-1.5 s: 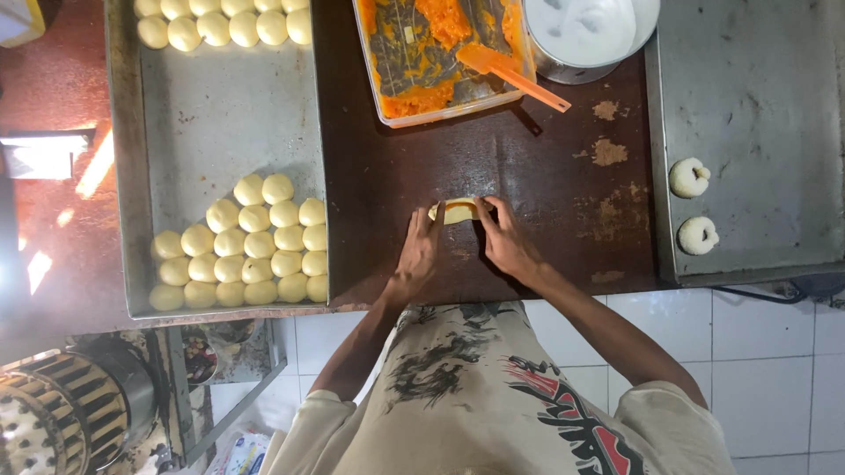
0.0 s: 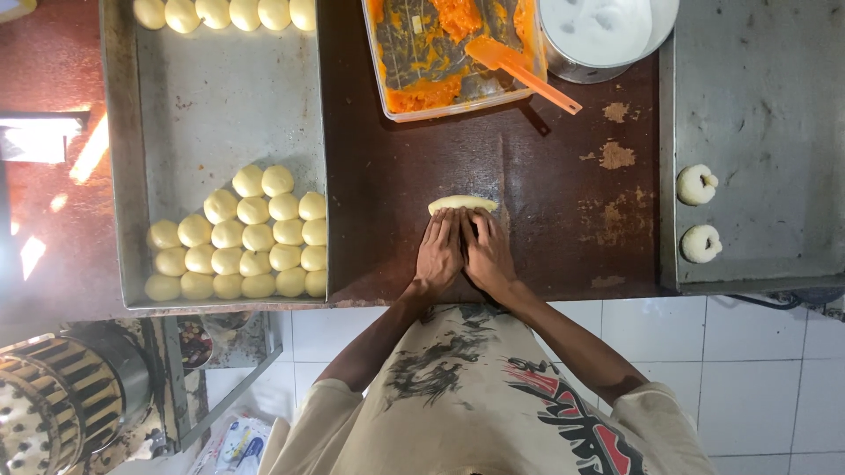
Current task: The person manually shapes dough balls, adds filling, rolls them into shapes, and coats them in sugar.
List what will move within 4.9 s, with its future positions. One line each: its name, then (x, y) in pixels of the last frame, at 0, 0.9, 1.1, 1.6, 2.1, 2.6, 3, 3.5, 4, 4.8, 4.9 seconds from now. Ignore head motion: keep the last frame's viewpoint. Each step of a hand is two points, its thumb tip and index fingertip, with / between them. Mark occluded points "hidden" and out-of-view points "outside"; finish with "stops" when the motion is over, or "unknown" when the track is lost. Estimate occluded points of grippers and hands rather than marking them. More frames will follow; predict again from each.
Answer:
dough piece with orange filling: (462, 205) (463, 207) (460, 206) (462, 210) (460, 213) (461, 220) (460, 222) (459, 239) (470, 221) (465, 238) (463, 242)
left hand: (458, 244)/(457, 211) (457, 248)/(458, 219) (456, 245)/(455, 214) (459, 247)/(459, 221) (454, 245)/(451, 220) (456, 259)/(454, 230) (455, 234)/(453, 213) (448, 247)/(454, 226) (462, 216)/(465, 189) (467, 250)/(469, 215) (470, 261)/(472, 227)
right hand: (463, 246)/(465, 211) (468, 246)/(467, 216) (469, 247)/(467, 216) (463, 251)/(467, 218) (467, 254)/(466, 222) (468, 255)/(463, 229) (470, 241)/(468, 215) (471, 249)/(466, 215) (463, 228)/(469, 185) (462, 241)/(475, 207) (455, 253)/(470, 217)

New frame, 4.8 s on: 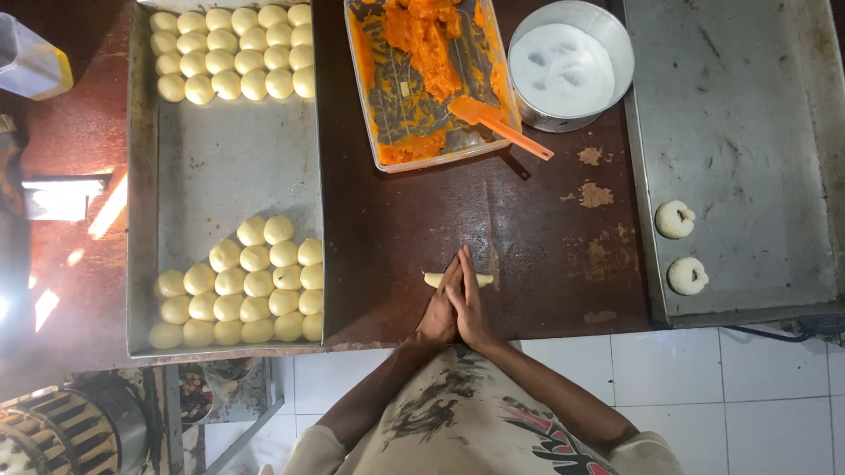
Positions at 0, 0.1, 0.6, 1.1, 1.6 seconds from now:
dough piece with orange filling: (458, 280) (457, 284) (460, 248) (460, 246) (458, 283)
left hand: (461, 291)/(461, 258) (465, 302)/(465, 269) (460, 229)/(463, 200) (462, 253)/(460, 211) (451, 307)/(452, 275)
right hand: (455, 282)/(466, 250) (449, 295)/(462, 259) (440, 233)/(463, 197) (431, 228)/(462, 196) (445, 307)/(465, 267)

